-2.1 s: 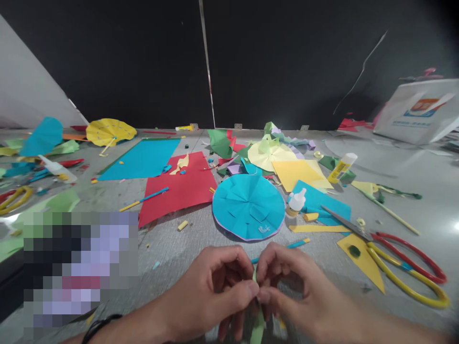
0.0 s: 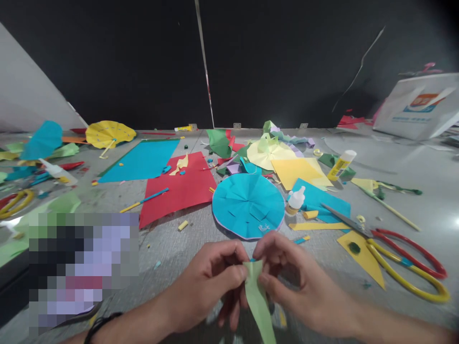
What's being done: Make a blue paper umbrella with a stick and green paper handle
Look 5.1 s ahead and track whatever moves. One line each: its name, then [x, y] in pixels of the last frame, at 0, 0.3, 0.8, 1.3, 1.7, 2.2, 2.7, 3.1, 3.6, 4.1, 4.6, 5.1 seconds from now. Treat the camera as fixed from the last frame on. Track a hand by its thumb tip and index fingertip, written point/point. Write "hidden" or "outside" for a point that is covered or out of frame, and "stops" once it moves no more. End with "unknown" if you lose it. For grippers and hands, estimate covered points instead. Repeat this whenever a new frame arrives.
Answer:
light green paper strip: [258, 302] [258, 310] [258, 317] [260, 312] [261, 307] [260, 302] [254, 300] [259, 298] [253, 292] [261, 296] [257, 289] [261, 296]
left hand: [260, 267]/[247, 280] [270, 285]/[251, 299] [272, 296]/[249, 309] [269, 287]/[248, 303] [265, 279]/[247, 299] [259, 264]/[248, 287] [263, 272]/[252, 284] [259, 269]/[263, 284] [257, 254]/[254, 276] [263, 273]/[260, 298] [258, 259]/[252, 287] [264, 276]/[264, 294]
right hand: [256, 273]/[258, 267] [255, 277]/[263, 298] [259, 291]/[266, 314] [260, 281]/[268, 307] [260, 281]/[254, 290] [258, 267]/[252, 282] [258, 279]/[239, 290] [262, 271]/[245, 262] [252, 279]/[236, 294] [258, 274]/[236, 278] [257, 282]/[244, 297] [260, 280]/[229, 290]

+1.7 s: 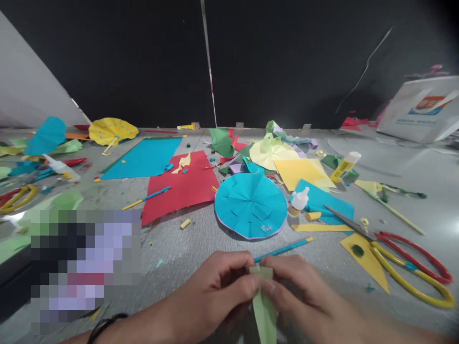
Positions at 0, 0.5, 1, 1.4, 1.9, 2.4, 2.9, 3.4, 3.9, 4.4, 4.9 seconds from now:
light green paper strip: [264, 308] [264, 303] [257, 301] [263, 299] [257, 292] [265, 297] [260, 290] [265, 297] [266, 298] [260, 301] [264, 300]
left hand: [270, 279]/[250, 300] [263, 264]/[252, 288] [267, 272]/[255, 284] [263, 269]/[266, 285] [261, 254]/[257, 276] [267, 273]/[262, 299] [262, 259]/[255, 287] [268, 277]/[267, 294] [266, 279]/[258, 299] [269, 283]/[263, 297] [275, 281]/[256, 304]
right hand: [264, 282]/[256, 290] [262, 267]/[255, 282] [262, 280]/[242, 290] [266, 272]/[247, 262] [257, 279]/[239, 294] [262, 274]/[239, 278] [262, 283]/[247, 298] [265, 281]/[232, 290] [269, 279]/[234, 301] [263, 287]/[238, 268] [267, 285]/[230, 306]

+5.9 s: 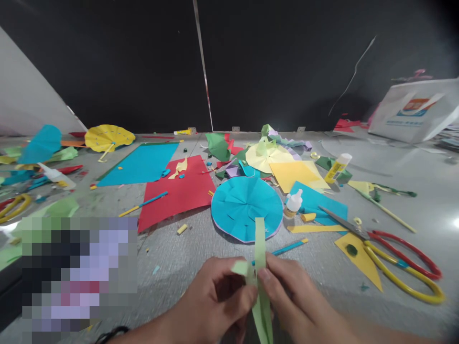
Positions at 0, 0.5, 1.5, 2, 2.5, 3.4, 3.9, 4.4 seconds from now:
light green paper strip: [260, 294] [259, 295] [255, 292] [258, 284] [250, 275] [245, 264] [251, 269] [248, 260]
left hand: [273, 287]/[256, 306] [264, 275]/[251, 298] [262, 269]/[261, 286] [262, 275]/[253, 288] [271, 283]/[277, 296] [259, 263]/[259, 284] [262, 274]/[263, 292] [260, 265]/[255, 288]
right hand: [262, 272]/[249, 294] [261, 273]/[236, 296] [256, 269]/[229, 294] [265, 263]/[236, 286] [250, 277]/[245, 298] [251, 280]/[242, 303] [260, 280]/[245, 282] [253, 279]/[244, 292]

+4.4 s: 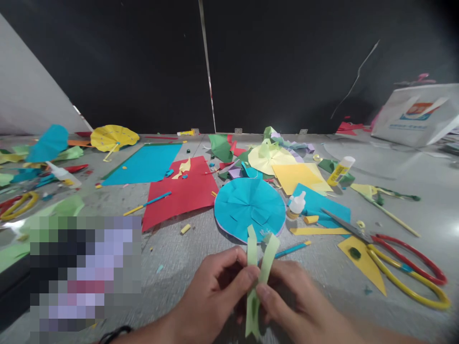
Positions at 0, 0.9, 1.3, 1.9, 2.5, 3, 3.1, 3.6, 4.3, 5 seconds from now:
light green paper strip: [252, 260] [254, 255] [247, 247] [236, 237] [244, 240] [228, 231] [229, 231] [242, 247] [242, 251] [243, 254]
light green paper strip: hidden hidden hidden hidden hidden [277, 243] [287, 249] [283, 254] [273, 257] [273, 260]
left hand: [265, 265]/[259, 288] [268, 267]/[260, 288] [261, 259]/[261, 287] [249, 242]/[243, 271] [258, 254]/[256, 271] [256, 257]/[248, 259] [256, 257]/[249, 259] [263, 277]/[257, 277] [268, 291]/[256, 285] [270, 302]/[257, 294]
right hand: [258, 279]/[247, 292] [255, 277]/[241, 298] [269, 267]/[253, 269] [272, 265]/[272, 288] [263, 269]/[262, 279] [259, 257]/[275, 281] [264, 260]/[283, 287] [263, 279]/[260, 284] [258, 282]/[266, 291] [251, 308]/[264, 302]

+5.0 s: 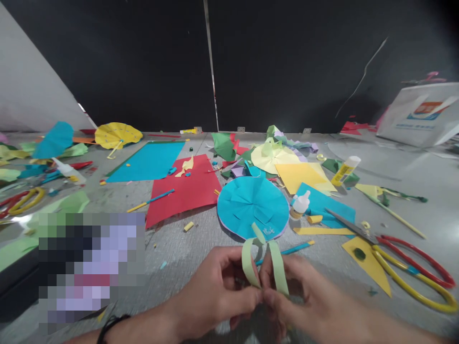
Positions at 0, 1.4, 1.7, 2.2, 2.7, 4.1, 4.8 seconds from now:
light green paper strip: [247, 252] [239, 235] [239, 234] [235, 231] [230, 228] [229, 223] [233, 225]
light green paper strip: [277, 259] [277, 255] [280, 263] [300, 233] [299, 247] [266, 305] [279, 298]
left hand: [275, 301]/[261, 293] [265, 256]/[254, 265] [266, 256]/[260, 260] [263, 250]/[260, 259] [258, 245]/[261, 252] [261, 251]/[255, 253] [258, 251]/[260, 255]
right hand: [256, 307]/[268, 301] [266, 282]/[253, 287] [268, 272]/[262, 280] [271, 256]/[273, 246] [266, 248]/[266, 234] [271, 271]/[276, 274] [267, 248]/[267, 257]

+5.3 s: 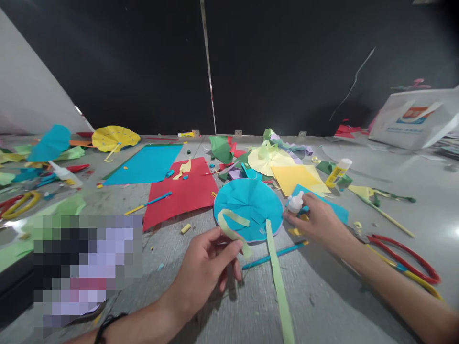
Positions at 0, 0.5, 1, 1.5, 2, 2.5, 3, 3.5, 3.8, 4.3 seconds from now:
light green paper strip: [222, 223] [225, 225] [233, 232] [242, 240] stops
small glue bottle with yellow label: [294, 205] [287, 210] [294, 264] [278, 267] [279, 266] [284, 260] [284, 260] [282, 259] [284, 261] [285, 264]
left hand: [248, 239]/[246, 247] [249, 241]/[246, 244] [260, 262]/[255, 263] [261, 271]/[263, 274] [262, 267]/[261, 272] [263, 264]/[260, 273] [261, 265]/[258, 274] [262, 265]/[261, 271] [261, 266]/[258, 274] [259, 268]/[258, 275]
right hand: [285, 207]/[298, 208] [282, 220]/[287, 201] [281, 262]/[281, 261] [262, 277]/[265, 265] [264, 270]/[266, 279] [269, 260]/[273, 278] [269, 255]/[270, 274] [268, 255]/[286, 274] [269, 254]/[295, 281] [271, 258]/[292, 289]

